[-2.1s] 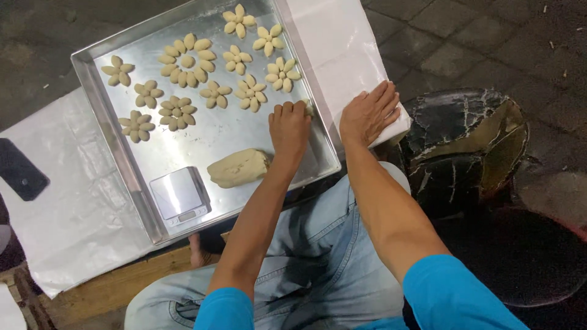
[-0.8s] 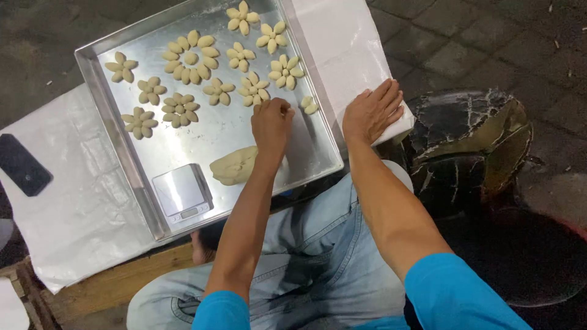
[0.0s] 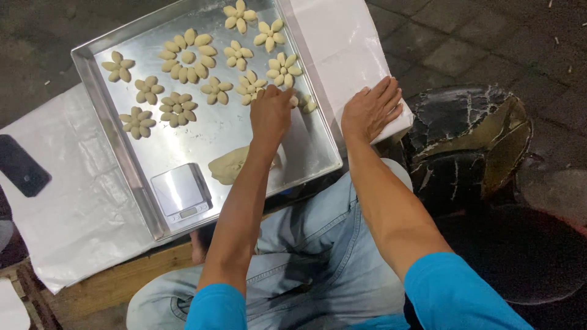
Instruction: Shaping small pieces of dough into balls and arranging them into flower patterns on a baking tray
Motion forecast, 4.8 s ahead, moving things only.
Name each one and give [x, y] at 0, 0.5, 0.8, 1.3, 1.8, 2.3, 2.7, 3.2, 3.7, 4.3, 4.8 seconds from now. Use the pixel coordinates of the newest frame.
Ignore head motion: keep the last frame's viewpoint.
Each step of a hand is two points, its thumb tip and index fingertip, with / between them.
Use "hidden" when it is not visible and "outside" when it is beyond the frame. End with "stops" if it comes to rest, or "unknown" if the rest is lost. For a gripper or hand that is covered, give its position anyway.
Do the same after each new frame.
almond-shaped dough petal: hidden hidden [280, 117] [290, 108] stops
almond-shaped dough petal: hidden hidden hidden hidden hidden hidden hidden hidden [265, 173] [259, 175] [178, 180]
left hand: [289, 104]/[291, 93] [291, 108]/[290, 88] [276, 125]/[278, 113] [288, 112]/[287, 103] [287, 113]/[285, 105] [287, 113]/[284, 100] [239, 189]/[231, 172] [253, 180]/[243, 159] [254, 175]/[247, 157] [267, 177]/[262, 165] [176, 180]/[173, 177]
right hand: [367, 91]/[387, 80] [367, 91]/[389, 80] [366, 91]/[389, 80] [367, 90]/[388, 80] [367, 90]/[388, 80] [366, 90]/[387, 79] [349, 98]/[352, 87] [257, 166]/[256, 158] [262, 176]/[264, 168] [261, 185]/[259, 171] [297, 168]/[290, 166]

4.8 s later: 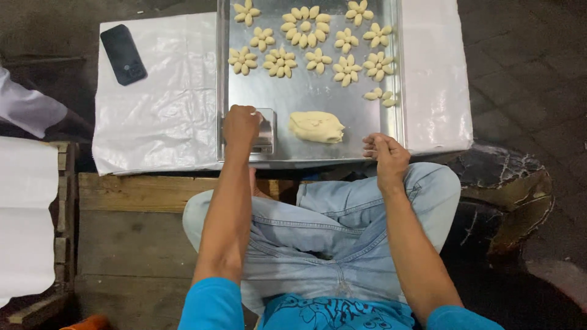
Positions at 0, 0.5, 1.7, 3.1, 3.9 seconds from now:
left hand: [258, 116]/[256, 114] [298, 132]/[295, 128] [330, 155]/[325, 114] [326, 122]/[343, 119] [310, 114]/[337, 120]
right hand: [377, 137]/[371, 134] [344, 151]/[350, 155] [325, 152]/[336, 109] [299, 184]/[306, 135] [311, 154]/[319, 115]

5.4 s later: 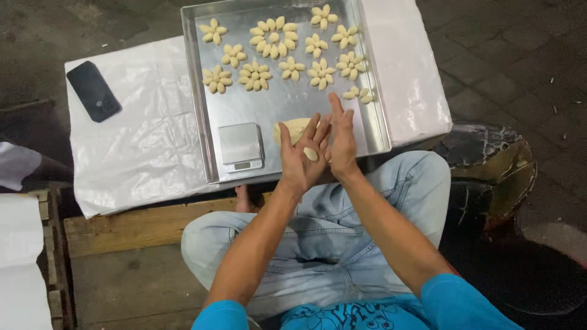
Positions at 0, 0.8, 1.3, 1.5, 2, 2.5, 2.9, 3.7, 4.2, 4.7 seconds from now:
almond-shaped dough petal: [311, 154] [350, 113] [351, 104] stops
left hand: [278, 124]/[320, 114] [288, 119]/[304, 110] [299, 117]/[310, 109] [302, 119]/[311, 110] [301, 117]/[306, 108] [314, 148]/[310, 123] [317, 146]/[319, 122] [316, 136]/[316, 120] [316, 138]/[318, 124] [326, 138]/[323, 120]
right hand: [352, 114]/[334, 94] [349, 113]/[355, 109] [354, 101]/[356, 99] [354, 110]/[359, 103] [352, 109]/[358, 101] [321, 135]/[325, 120] [318, 138]/[324, 131] [337, 140]/[337, 129] [324, 144]/[328, 138] [334, 132]/[336, 129]

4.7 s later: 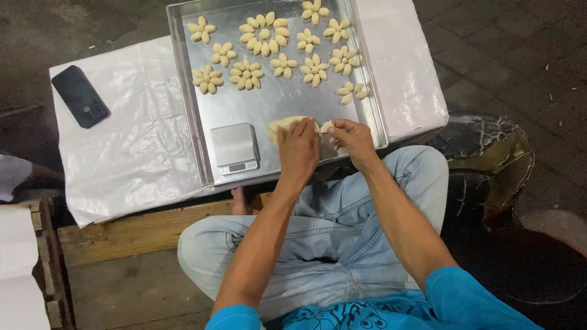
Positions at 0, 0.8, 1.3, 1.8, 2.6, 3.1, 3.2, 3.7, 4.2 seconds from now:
almond-shaped dough petal: [326, 127] [297, 122] [304, 131] [315, 132] hidden hidden hidden hidden hidden
left hand: [319, 136]/[315, 117] [299, 123]/[296, 117] [308, 132]/[307, 129] [320, 135]/[312, 130] [316, 164]/[310, 152] [306, 104]/[339, 93] [302, 119]/[321, 89] [286, 116]/[322, 108] [275, 131]/[298, 101]
right hand: [328, 129]/[329, 125] [317, 144]/[322, 135] [320, 144]/[322, 142] [326, 148]/[320, 131] [336, 165]/[333, 125] [316, 139]/[333, 81] [306, 163]/[310, 105] [290, 117]/[296, 75] [281, 153]/[278, 110]

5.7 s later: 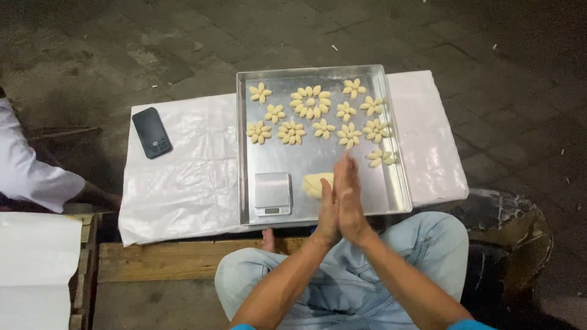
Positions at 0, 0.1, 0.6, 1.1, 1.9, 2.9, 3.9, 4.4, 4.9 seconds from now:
almond-shaped dough petal: hidden hidden [332, 193] [336, 193] [387, 163] stops
left hand: [324, 173]/[356, 170] [321, 173]/[352, 168] [301, 166]/[334, 154] [305, 166]/[327, 151] [321, 163]/[334, 158] [307, 163]/[314, 159] [347, 203]/[354, 184] [345, 199]/[351, 186] [347, 198]/[350, 192]
right hand: [352, 187]/[347, 157] [351, 187]/[346, 157] [370, 159]/[357, 141] [332, 196]/[339, 186] [387, 166]/[389, 164] [389, 169]/[388, 161] [350, 193]/[352, 187] [355, 202]/[359, 197] [355, 202]/[355, 197]

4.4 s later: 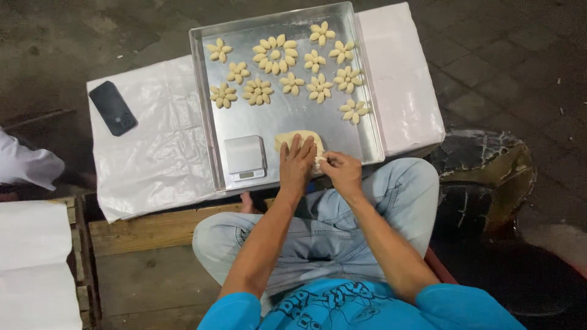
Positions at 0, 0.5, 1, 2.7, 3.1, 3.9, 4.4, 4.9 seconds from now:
tiny dough ball: [320, 160] [313, 159] hidden hidden [309, 154] [357, 105] [352, 106] [352, 106]
left hand: [311, 157]/[316, 143] [311, 155]/[314, 149] [291, 149]/[321, 148] [296, 167]/[313, 145] [309, 154]/[306, 143] [314, 151]/[312, 144] [308, 150]/[308, 144] [303, 171]/[297, 167]
right hand: [318, 159]/[322, 153] [314, 159]/[315, 153] [313, 148]/[314, 122] [290, 184]/[291, 143] [308, 167]/[307, 150] [357, 108]/[357, 103] [362, 110]/[355, 106] [311, 145]/[311, 124]

